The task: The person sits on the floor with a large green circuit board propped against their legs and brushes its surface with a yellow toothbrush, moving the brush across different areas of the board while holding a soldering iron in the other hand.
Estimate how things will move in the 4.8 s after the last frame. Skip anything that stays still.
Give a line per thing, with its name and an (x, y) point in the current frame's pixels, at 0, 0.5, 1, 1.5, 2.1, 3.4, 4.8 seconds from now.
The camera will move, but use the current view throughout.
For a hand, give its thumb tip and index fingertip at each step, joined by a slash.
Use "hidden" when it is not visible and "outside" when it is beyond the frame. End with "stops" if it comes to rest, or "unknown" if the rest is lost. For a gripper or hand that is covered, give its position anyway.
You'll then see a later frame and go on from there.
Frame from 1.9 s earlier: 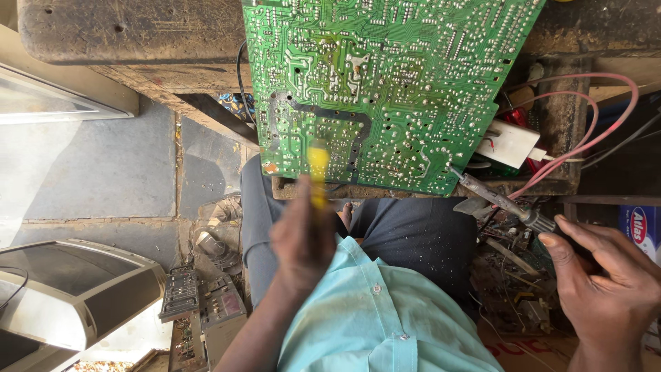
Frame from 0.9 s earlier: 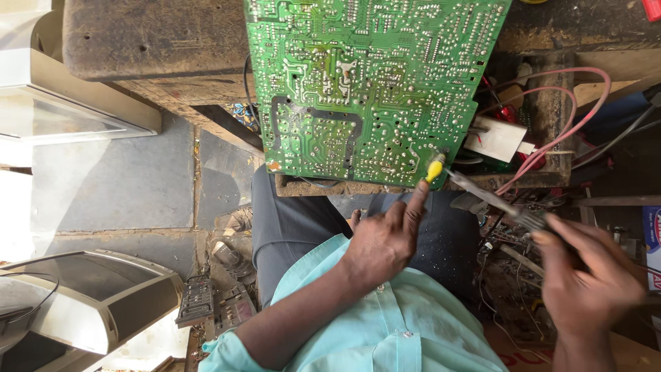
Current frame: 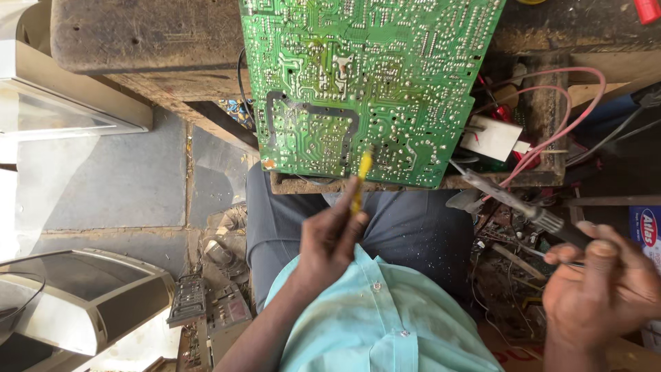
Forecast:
yellow toothbrush: (359, 189) (341, 186) (377, 191) (414, 178) (432, 204) (358, 190) (422, 178)
soldering iron: (539, 217) (516, 207) (515, 209) (512, 210) hidden (509, 214) (501, 205)
left hand: (365, 219)/(356, 177) (349, 212)/(338, 173) (380, 223)/(372, 180) (412, 217)/(410, 175) (402, 244)/(418, 191) (364, 217)/(353, 175) (406, 214)/(419, 174)
right hand: (598, 243)/(590, 240) (574, 227)/(569, 220) (542, 230)/(558, 221) (538, 228)/(551, 222) (631, 273)/(623, 275) (534, 237)/(543, 230) (520, 224)/(531, 216)

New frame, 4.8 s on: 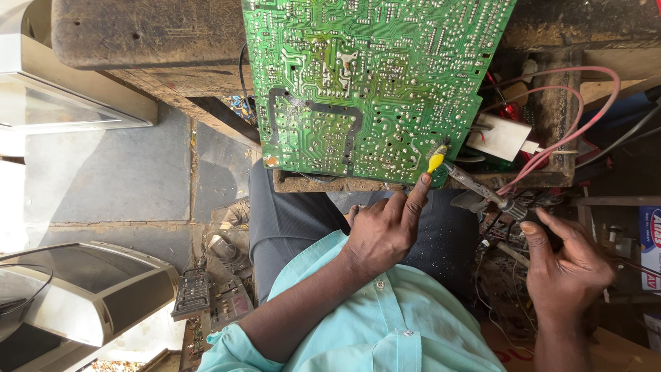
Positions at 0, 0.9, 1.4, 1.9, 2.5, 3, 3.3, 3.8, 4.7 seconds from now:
yellow toothbrush: (427, 177) (434, 226) (377, 201) (378, 202) (377, 202) (381, 202) (383, 202) (386, 200) (424, 174)
soldering iron: (507, 205) (548, 214) (512, 217) (513, 218) (510, 217) (500, 216) (496, 219) (502, 213) (495, 212)
left hand: (410, 213)/(424, 172) (412, 256)/(436, 213) (376, 231)/(377, 186) (377, 232)/(378, 186) (377, 231)/(378, 187) (380, 233)/(379, 188) (384, 234)/(384, 187) (386, 231)/(386, 185) (413, 211)/(421, 171)
right hand: (526, 224)/(538, 216) (579, 244)/(581, 234) (538, 240)/(548, 234) (538, 240)/(546, 234) (532, 238)/(544, 231) (519, 237)/(534, 231) (510, 240)/(524, 235) (521, 232)/(533, 226) (519, 233)/(530, 228)

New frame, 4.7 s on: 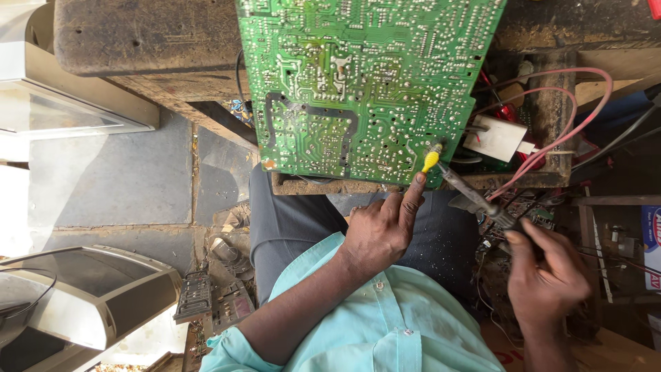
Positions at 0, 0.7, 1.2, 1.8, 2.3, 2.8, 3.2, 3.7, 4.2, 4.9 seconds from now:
yellow toothbrush: (422, 176) (421, 193) (371, 201) (357, 196) (345, 190) (341, 189) (301, 181) (248, 151) (247, 151) (378, 181)
soldering iron: (495, 213) (565, 216) (512, 221) (508, 221) (509, 222) (507, 221) (507, 215) (513, 214) (513, 212) (505, 209)
left hand: (413, 213)/(420, 172) (402, 245)/(424, 200) (371, 235)/(367, 191) (360, 231)/(352, 184) (351, 224)/(340, 179) (350, 223)/(336, 177) (315, 206)/(287, 168) (263, 166)/(236, 137) (261, 161)/(237, 131) (381, 211)/(367, 170)
right hand: (519, 234)/(530, 229) (593, 254)/(592, 245) (535, 244)/(548, 238) (530, 241)/(542, 235) (532, 240)/(543, 234) (528, 239)/(540, 235) (527, 233)/(541, 227) (533, 230)/(547, 223) (534, 230)/(547, 223) (525, 226)/(536, 220)

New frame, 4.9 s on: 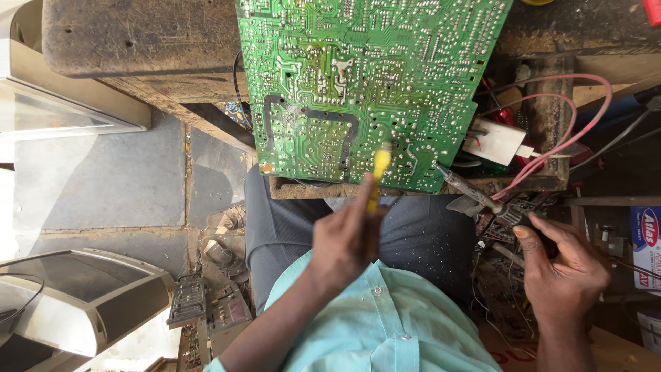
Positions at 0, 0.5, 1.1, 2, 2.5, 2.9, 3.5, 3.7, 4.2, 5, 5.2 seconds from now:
yellow toothbrush: (376, 184) (417, 179) (412, 176) (367, 212) (369, 211) (380, 203) (415, 186) (419, 212) (399, 213) (292, 192) (247, 175)
soldering iron: (501, 211) (492, 210) (576, 223) (500, 223) (495, 220) (496, 215) (517, 225) (600, 226) (513, 220) (499, 217) (500, 216)
left hand: (379, 214)/(365, 173) (407, 216)/(415, 175) (410, 228)/(421, 181) (367, 244)/(365, 198) (371, 243)/(369, 199) (380, 237)/(377, 191) (405, 224)/(412, 185) (402, 249)/(417, 207) (393, 247)/(399, 201) (306, 212)/(284, 177) (261, 192)/(230, 162)
right hand: (521, 228)/(532, 221) (514, 227)/(523, 220) (597, 259)/(601, 248) (525, 246)/(536, 239) (515, 238)/(526, 232) (515, 233)/(527, 226) (550, 244)/(553, 239) (608, 257)/(621, 249) (538, 245)/(546, 237) (518, 237)/(532, 233) (520, 236)/(534, 230)

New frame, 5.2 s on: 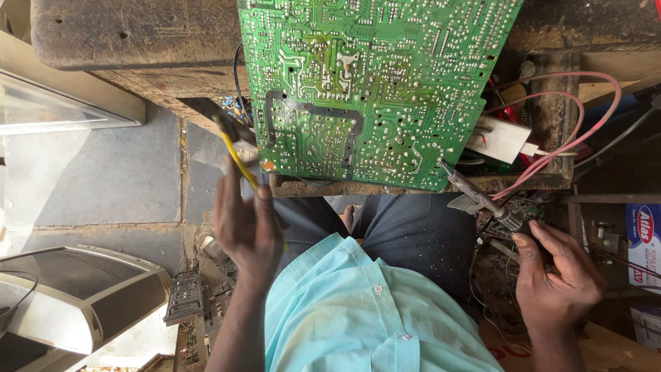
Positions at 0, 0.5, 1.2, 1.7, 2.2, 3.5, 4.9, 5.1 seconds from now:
yellow toothbrush: (246, 172) (256, 154) (256, 151) (324, 178) (417, 169) (352, 201) (250, 142) (252, 145)
left hand: (260, 189)/(228, 158) (268, 166)/(238, 131) (272, 169)/(243, 134) (334, 197)/(316, 165) (412, 207)/(413, 169) (352, 232)/(349, 189) (268, 156)/(228, 119) (269, 158)/(233, 122)
right hand: (521, 234)/(535, 227) (523, 233)/(537, 227) (524, 228)/(535, 220) (516, 229)/(528, 222) (509, 226)/(520, 218) (531, 240)/(542, 234) (507, 237)/(519, 231) (506, 237)/(517, 230)

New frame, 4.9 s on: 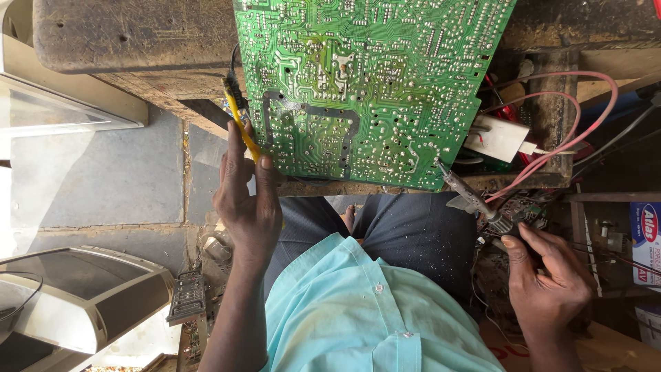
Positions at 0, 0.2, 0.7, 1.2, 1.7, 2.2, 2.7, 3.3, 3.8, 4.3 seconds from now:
yellow toothbrush: (249, 143) (252, 146) (257, 149) (351, 174) (418, 173) (416, 169) (420, 216) (322, 187) stops
soldering iron: (493, 216) (491, 216) (494, 213) (493, 211) (489, 211) (614, 225) (540, 218) (499, 217) stops
left hand: (267, 156)/(227, 121) (268, 159)/(232, 123) (273, 163)/(241, 127) (356, 201)/(344, 162) (405, 210)/(413, 172) (404, 220)/(424, 179) (403, 254)/(418, 215) (328, 209)/(313, 168) (332, 208)/(316, 168) (334, 210)/(319, 169)
right hand: (508, 236)/(520, 230) (507, 236)/(518, 230) (511, 232)/(523, 225) (508, 229)/(518, 221) (504, 229)/(515, 221) (616, 265)/(617, 262) (564, 252)/(571, 242) (520, 240)/(531, 233) stops

